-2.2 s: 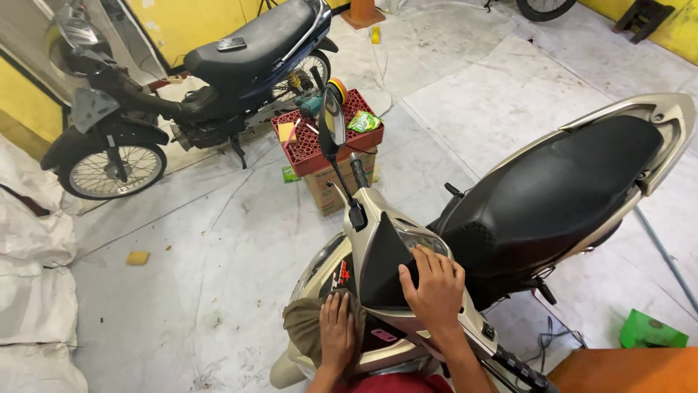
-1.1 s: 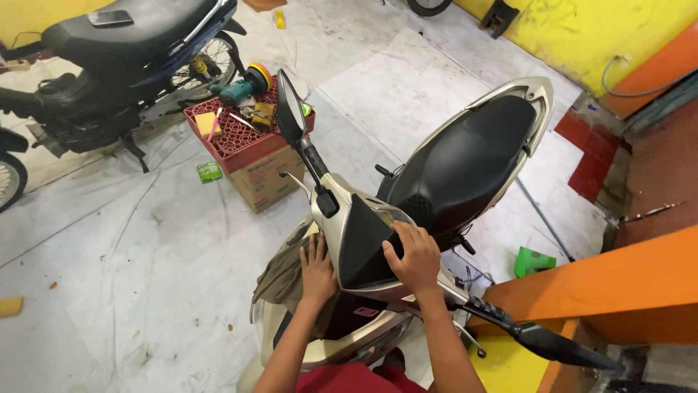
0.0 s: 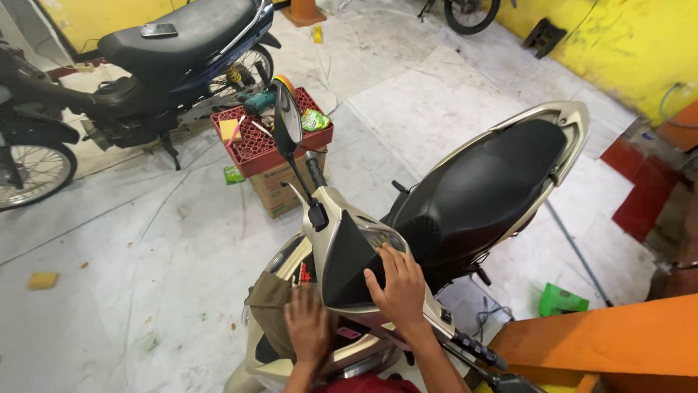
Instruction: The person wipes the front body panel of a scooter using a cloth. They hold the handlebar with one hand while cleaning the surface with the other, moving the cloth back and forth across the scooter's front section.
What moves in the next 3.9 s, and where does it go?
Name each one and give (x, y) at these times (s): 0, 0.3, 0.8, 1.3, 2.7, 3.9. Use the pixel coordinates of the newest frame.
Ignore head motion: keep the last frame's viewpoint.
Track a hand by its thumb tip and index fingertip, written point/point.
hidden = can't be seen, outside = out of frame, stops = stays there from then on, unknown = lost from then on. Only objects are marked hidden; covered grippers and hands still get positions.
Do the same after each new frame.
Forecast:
olive-brown cloth: (284, 312) (269, 341) (273, 325) (289, 320) (287, 313) (290, 305)
left hand: (329, 311)/(324, 288) (278, 310)/(263, 295) (301, 305)/(296, 281) (329, 345)/(336, 315) (321, 315)/(309, 293) (347, 319)/(349, 294)
right hand: (367, 271)/(379, 250) (368, 271)/(381, 249) (372, 271)/(385, 251) (375, 259)/(392, 243) (380, 260)/(389, 237) (378, 255)/(395, 235)

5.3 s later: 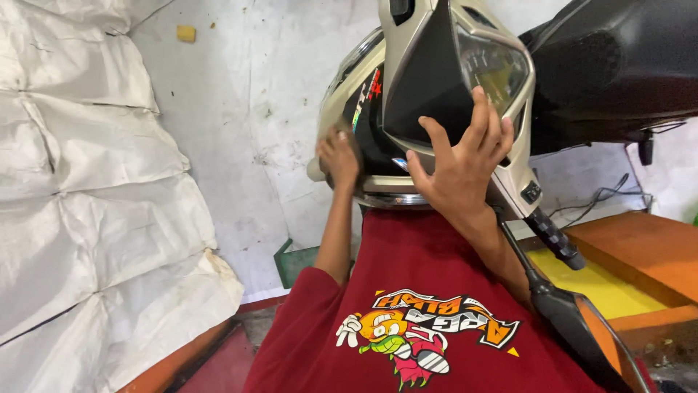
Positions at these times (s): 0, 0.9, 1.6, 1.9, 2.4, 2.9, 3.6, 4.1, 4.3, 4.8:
olive-brown cloth: (338, 151) (333, 135) (325, 107) (315, 115) (324, 85) (322, 130) (328, 159) (348, 152) (323, 156) (329, 135)
left hand: (345, 137)/(330, 125) (383, 137)/(373, 108) (368, 113)/(369, 78) (347, 123)/(344, 91) (370, 78)/(367, 40) (349, 121)/(339, 95) (332, 140)/(317, 132) (390, 148)/(381, 125) (340, 140)/(328, 123) (365, 141)/(366, 117)
right hand: (410, 151)/(423, 121) (413, 139)/(417, 132) (414, 138)/(427, 130) (412, 139)/(426, 131) (406, 139)/(419, 129) (405, 141)/(420, 118) (412, 131)/(419, 114) (414, 139)/(421, 122) (411, 140)/(418, 123) (397, 135)/(403, 127)

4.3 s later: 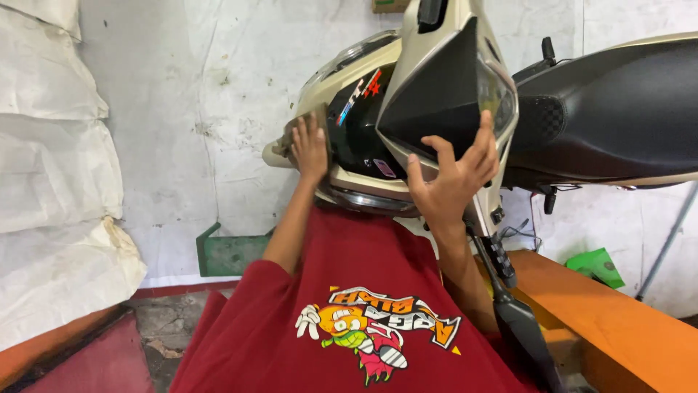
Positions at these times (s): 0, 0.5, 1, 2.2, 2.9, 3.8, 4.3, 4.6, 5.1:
olive-brown cloth: (305, 140) (318, 122) (310, 116) (312, 111) (350, 134) (350, 118) (346, 103) (348, 105) (343, 99)
left hand: (327, 130)/(320, 110) (352, 140)/(362, 118) (348, 136)/(343, 99) (341, 132)/(334, 103) (371, 139)/(370, 112) (389, 135)/(401, 107) (391, 124)/(404, 94) (381, 138)/(396, 111) (389, 118)/(404, 96)
right hand: (413, 156)/(425, 143) (400, 147)/(409, 141) (411, 143)/(415, 145) (432, 136)/(463, 108) (427, 141)/(480, 109) (433, 148)/(480, 125) (431, 144)/(478, 127) (430, 145)/(477, 129) (423, 139)/(471, 126)

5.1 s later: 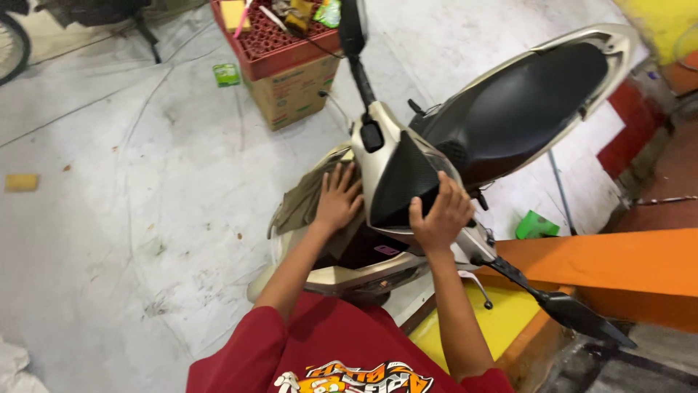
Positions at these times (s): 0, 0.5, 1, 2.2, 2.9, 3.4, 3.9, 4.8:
olive-brown cloth: (318, 205) (312, 228) (318, 183) (301, 224) (309, 212) (311, 240) (316, 243) (326, 259)
left hand: (363, 199)/(363, 177) (343, 235)/(336, 212) (362, 177)/(359, 155) (328, 232)/(330, 209) (347, 216)/(347, 192) (326, 220)/(310, 205) (338, 236)/(324, 218) (337, 233)/(320, 218)
right hand: (416, 198)/(444, 172) (408, 196)/(441, 164) (415, 198)/(437, 165) (406, 206)/(425, 175) (411, 182)/(429, 151) (392, 148)/(410, 121) unknown

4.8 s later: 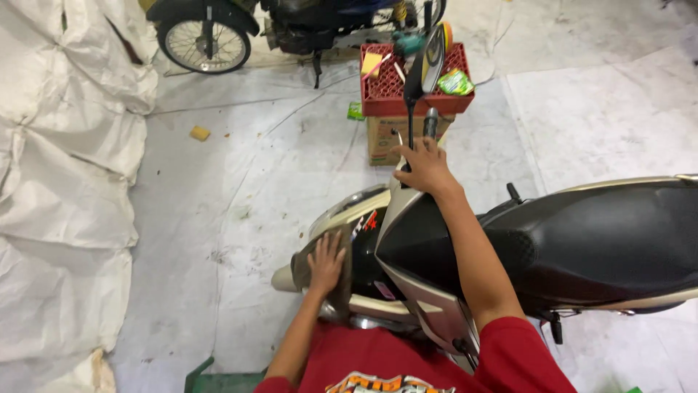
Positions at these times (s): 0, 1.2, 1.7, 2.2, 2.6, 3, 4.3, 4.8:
olive-brown cloth: (325, 269) (325, 250) (331, 237) (346, 235) (333, 261) (333, 254) (334, 242) (325, 239)
left hand: (345, 252)/(339, 232) (357, 271)/(364, 244) (361, 242)/(365, 218) (382, 270)/(390, 257) (378, 284)/(381, 263) (369, 254)/(370, 232) (378, 267)/(385, 242) (353, 278)/(361, 251)
right hand: (395, 178)/(393, 151) (389, 192)/(391, 160) (391, 193)/(391, 162) (390, 188)/(391, 158) (391, 187)/(388, 156) (391, 184)/(388, 154) (396, 195)/(392, 164) (395, 195)/(389, 162)

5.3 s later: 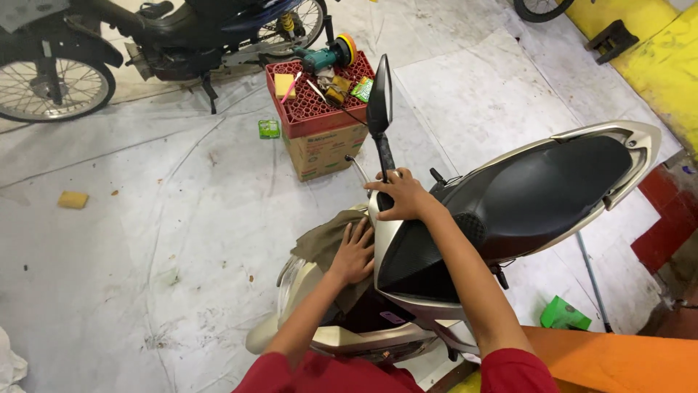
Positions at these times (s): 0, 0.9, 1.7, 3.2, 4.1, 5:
olive-brown cloth: (336, 253) (325, 285) (333, 302) (327, 282) (327, 301) (310, 308)
left hand: (378, 258)/(383, 238) (362, 269)/(353, 247) (363, 279)/(347, 262) (366, 274)/(361, 250) (379, 303)/(375, 278) (347, 305)/(338, 280)
right hand: (381, 218)/(365, 187) (371, 211)/(359, 184) (368, 209)/(357, 182) (371, 219)/(359, 192) (361, 218)/(351, 189) (365, 221)/(355, 191)

